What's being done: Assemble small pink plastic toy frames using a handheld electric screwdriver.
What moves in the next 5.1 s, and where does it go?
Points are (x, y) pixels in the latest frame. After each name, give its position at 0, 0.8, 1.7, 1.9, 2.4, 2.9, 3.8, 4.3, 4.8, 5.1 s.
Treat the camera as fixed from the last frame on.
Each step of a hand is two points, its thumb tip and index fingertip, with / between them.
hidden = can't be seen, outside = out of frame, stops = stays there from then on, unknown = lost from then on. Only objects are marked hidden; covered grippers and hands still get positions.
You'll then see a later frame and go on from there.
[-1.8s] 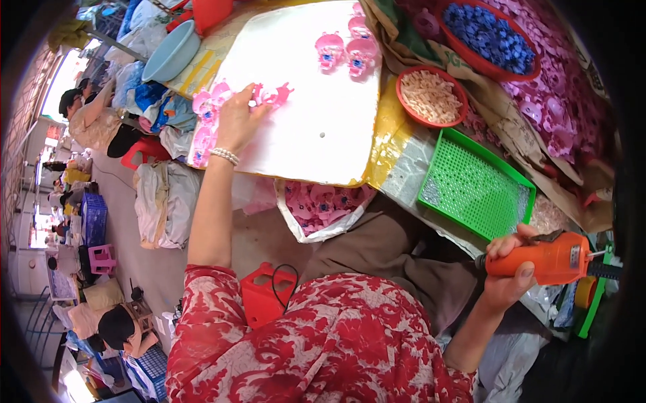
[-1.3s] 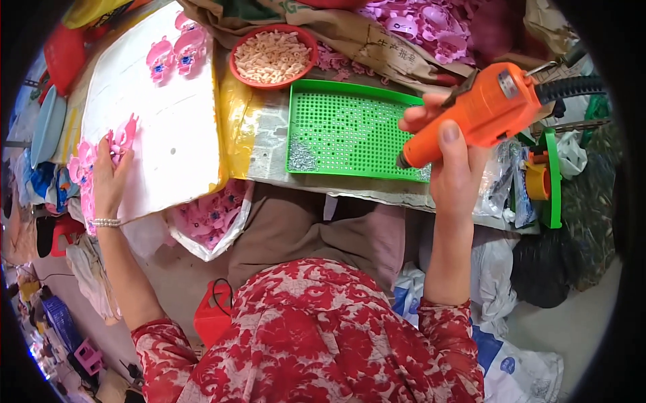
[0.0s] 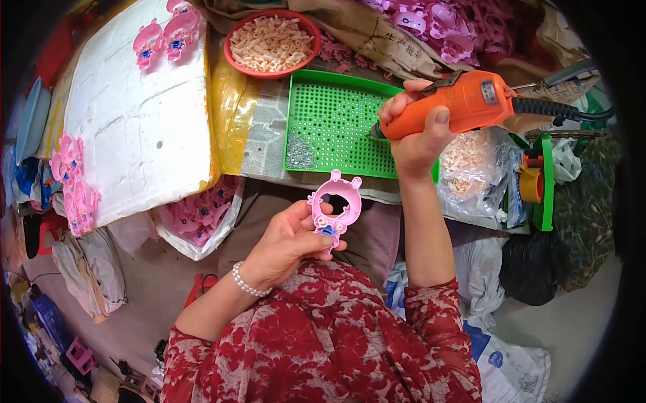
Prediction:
orange electric screwdriver: (446, 109) (461, 233) (451, 236) (441, 246) (472, 153) (437, 117) (455, 229) (436, 229) (426, 243) (445, 240)
left hand: (331, 237)/(334, 209) (340, 225)/(337, 204) (341, 230)/(340, 209) (340, 235)/(338, 214) (334, 234)/(335, 208) (333, 232)/(333, 207) (344, 226)/(342, 209) (345, 228)/(342, 216) stops
right hand: (447, 110)/(410, 84) (483, 295)/(423, 174) (471, 269)/(397, 187) (441, 282)/(380, 200) (492, 177)/(422, 110) (434, 124)/(396, 93) (479, 279)/(406, 175) (454, 263)/(378, 183) (432, 281)/(373, 196) (461, 277)/(397, 193)

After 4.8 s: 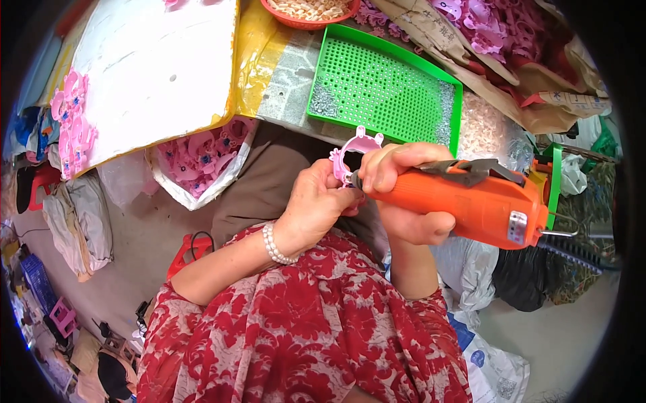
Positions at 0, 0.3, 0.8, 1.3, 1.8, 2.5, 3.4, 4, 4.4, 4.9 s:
orange electric screwdriver: (459, 201) (478, 201) (478, 202) (464, 198) (452, 203) (490, 194) (476, 172) (476, 165) (475, 158) (482, 156)
pink plastic toy frame: (355, 160) (361, 164) (353, 164) (350, 162) (351, 162) (223, 145) hidden hidden hidden hidden
pink plastic toy frame: (84, 141) (84, 141) (84, 141) (84, 141) (84, 141) (84, 141) (84, 141) (97, 123) (101, 122) (94, 110)
left hand: (361, 190)/(354, 176) (364, 190)/(360, 173) (357, 191)/(356, 172) (356, 191)/(354, 172) (355, 190)/(354, 172) (224, 164)/(205, 148) (83, 151)/(82, 157) (103, 134)/(93, 137) (110, 130)/(90, 120) (105, 119)/(94, 123)
right hand: (462, 244)/(407, 147) (488, 244)/(433, 146) (489, 248)/(438, 148) (474, 235)/(418, 145) (451, 240)/(410, 154) (508, 235)/(463, 134) (482, 196)/(442, 126) (480, 180)/(442, 120) (480, 171)/(440, 116) (487, 169)/(450, 113)

